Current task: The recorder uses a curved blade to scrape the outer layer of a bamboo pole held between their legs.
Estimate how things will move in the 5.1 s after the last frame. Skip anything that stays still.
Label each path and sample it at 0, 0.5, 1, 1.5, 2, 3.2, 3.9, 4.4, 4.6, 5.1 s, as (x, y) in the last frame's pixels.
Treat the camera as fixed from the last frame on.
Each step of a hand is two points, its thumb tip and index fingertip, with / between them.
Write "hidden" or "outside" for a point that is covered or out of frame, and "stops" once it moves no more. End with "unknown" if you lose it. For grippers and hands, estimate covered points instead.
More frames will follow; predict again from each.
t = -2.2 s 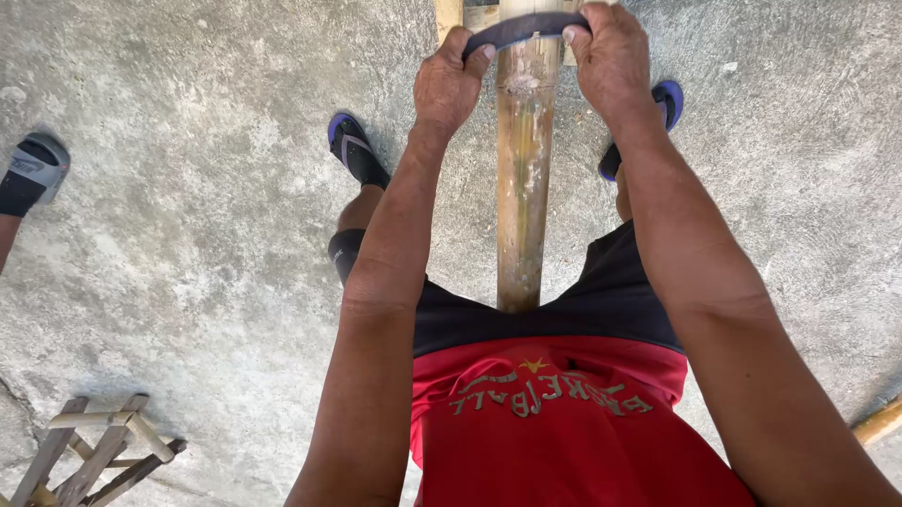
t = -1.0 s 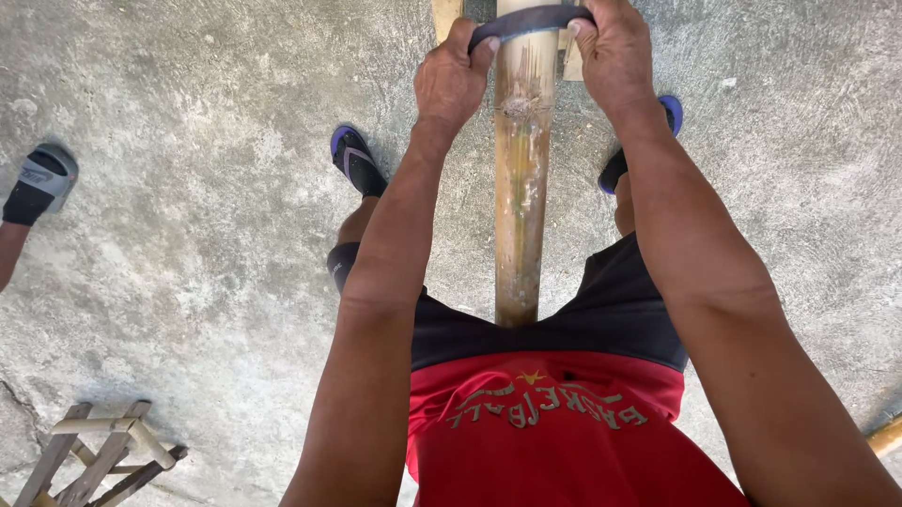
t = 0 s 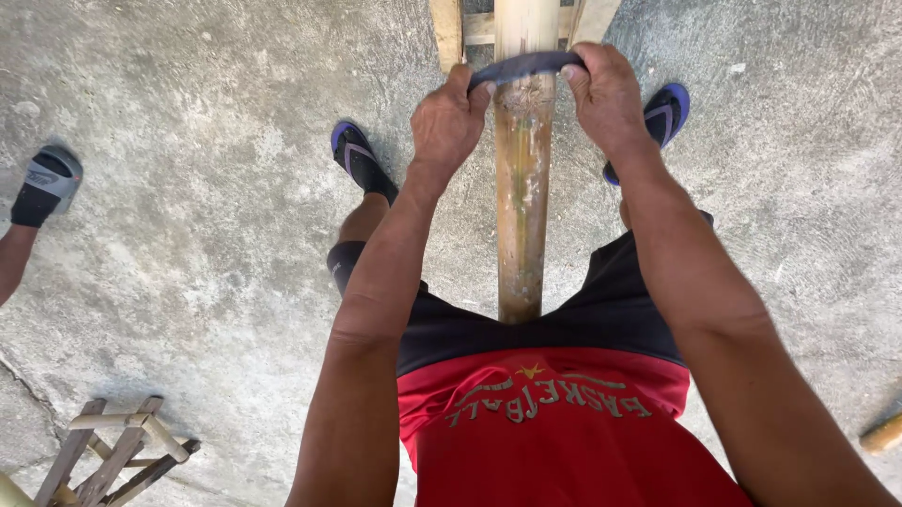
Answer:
curved dark steel blade: (524, 65) (520, 30) (522, 40) (525, 60) (528, 42) (528, 76) (527, 64) (527, 79) (526, 63) (527, 77)
left hand: (485, 77)/(470, 83) (483, 61)/(466, 63) (484, 68)/(467, 75) (486, 71)/(471, 73) (489, 73)/(474, 77) (495, 79)/(479, 80) (491, 79)/(476, 85) stops
right hand: (564, 61)/(570, 51) (569, 51)/(574, 43) (560, 48)/(565, 37) (570, 85)/(566, 81) (562, 59)/(557, 62) (565, 90)/(567, 87) (575, 85)/(572, 80) (575, 78)/(580, 68) (572, 82)/(570, 83) (576, 92)/(578, 92)

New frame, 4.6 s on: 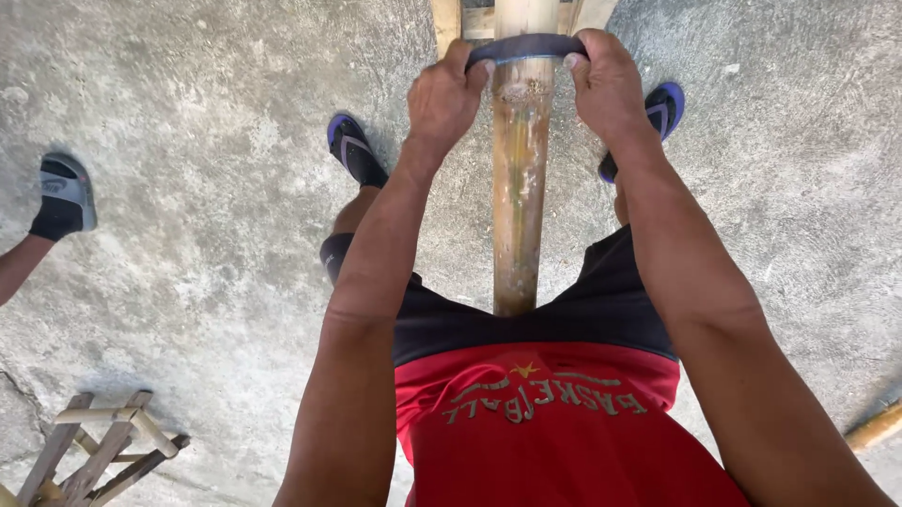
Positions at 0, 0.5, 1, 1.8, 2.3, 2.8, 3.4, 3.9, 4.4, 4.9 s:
curved dark steel blade: (524, 46) (526, 59) (518, 20) (519, 15) (518, 30) outside outside (520, 0) (522, 3) (523, 33)
left hand: (485, 69)/(474, 74) (488, 74)/(474, 75) (487, 42)/(474, 46) (485, 41)/(476, 40) (490, 48)/(476, 53) (489, 27)/(476, 31) (486, 27)/(471, 28) (485, 25)/(469, 25) (487, 28)/(469, 20) (485, 52)/(472, 51)
right hand: (570, 65)/(568, 67) (574, 74)/(576, 76) (566, 24)/(580, 19) (566, 16)/(580, 16) (565, 33)/(581, 27) (571, 12)/(586, 18) outside (570, 2)/outside (571, 9)/outside (569, 33)/(573, 19)

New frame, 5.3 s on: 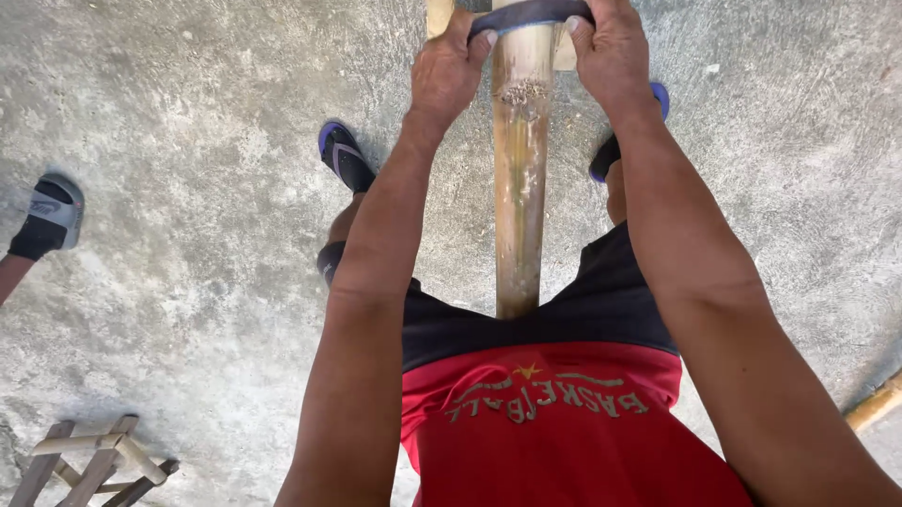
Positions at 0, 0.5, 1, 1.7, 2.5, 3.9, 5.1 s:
curved dark steel blade: (527, 13) (500, 8) (476, 28) (533, 63) (495, 46) (490, 35) (540, 68)
left hand: (491, 37)/(476, 35) (480, 46)/(470, 47) (478, 56)/(478, 53) (473, 55)/(464, 50) (477, 66)/(471, 62) (475, 54)/(466, 49) (478, 65)/(481, 66)
right hand: (576, 28)/(580, 9) (496, 191)/(551, 154) (485, 197)/(538, 165) stops

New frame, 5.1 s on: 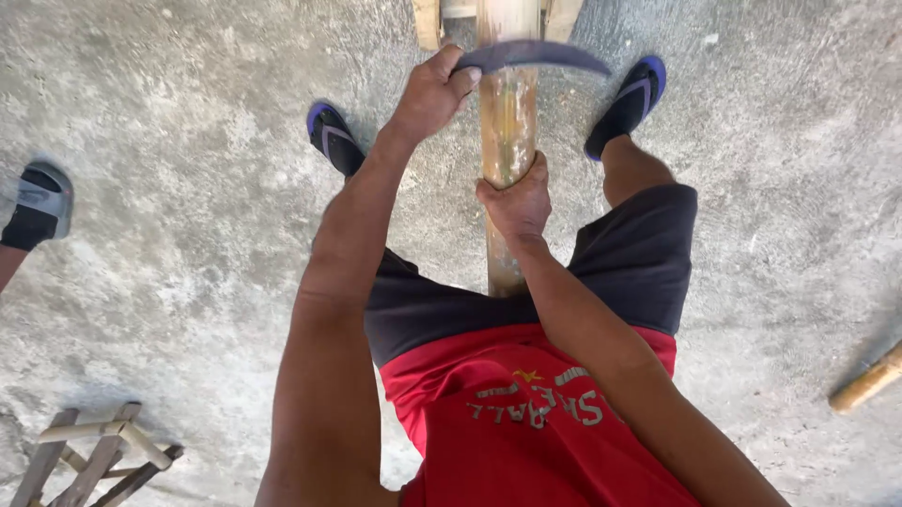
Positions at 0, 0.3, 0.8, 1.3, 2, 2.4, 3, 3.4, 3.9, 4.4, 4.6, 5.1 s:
curved dark steel blade: (527, 52) (487, 13) (464, 14) (529, 31) (526, 27) (477, 11) (469, 16) (461, 16) (506, 28) (523, 39) (525, 38) (467, 12)
left hand: (465, 50)/(468, 52) (474, 44)/(467, 50) (473, 45)/(466, 54) (469, 54)/(465, 62) (472, 53)/(467, 64) (466, 50)/(461, 55) (458, 47)/(449, 53) (462, 41)/(451, 48) (465, 49)/(454, 55) (466, 53)/(459, 59) (472, 55)/(462, 60) (478, 34)/(455, 30)

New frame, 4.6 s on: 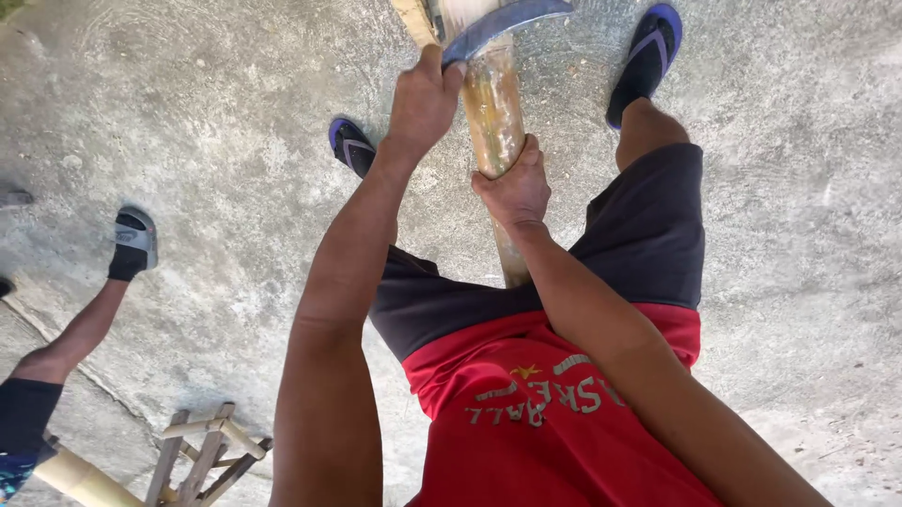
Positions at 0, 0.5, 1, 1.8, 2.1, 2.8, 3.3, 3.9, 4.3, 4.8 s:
curved dark steel blade: (499, 20) (435, 6) (491, 22) (468, 7) (471, 10) (492, 5) (511, 31) outside outside outside
left hand: (448, 48)/(440, 54) (449, 26)/(427, 27) (459, 39)/(446, 38) (464, 27)/(447, 28) (463, 43)/(452, 40) (464, 39)/(457, 38) (466, 37)/(447, 26) (470, 45)/(462, 44) (466, 35)/(453, 36) (470, 46)/(456, 40)

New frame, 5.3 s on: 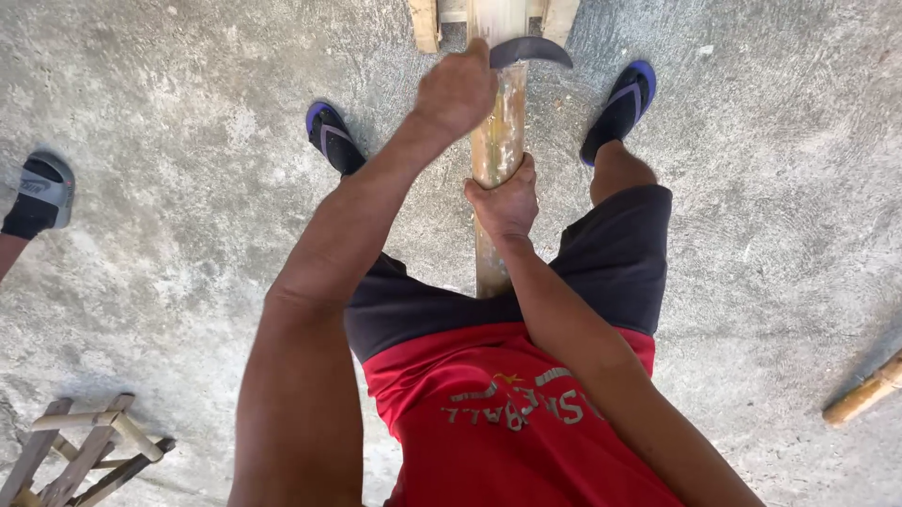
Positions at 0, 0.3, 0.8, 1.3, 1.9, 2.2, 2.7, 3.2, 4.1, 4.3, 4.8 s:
curved dark steel blade: (524, 48) (517, 12) (521, 11) (534, 63) (520, 145) (523, 154) (509, 38) (511, 52) (513, 55) (502, 2) (533, 50)
left hand: (484, 44)/(468, 38) (481, 44)/(467, 40) (478, 46)/(471, 50) (497, 84)/(487, 86) (494, 161)/(479, 157) (494, 170)/(479, 173) (472, 51)/(460, 57) (470, 50)/(459, 53) (474, 64)/(464, 71) (468, 46)/(463, 49) (474, 48)/(464, 38)
right hand: (467, 182)/(518, 149) (468, 182)/(520, 150) (471, 182)/(517, 152) (474, 179)/(521, 150) (551, 149)/(550, 143) (566, 152)/(561, 143) (560, 33)/(552, 30) (577, 37)/(566, 32) (580, 44)/(575, 40) (512, 166)/(567, 139) (478, 212)/(525, 184)

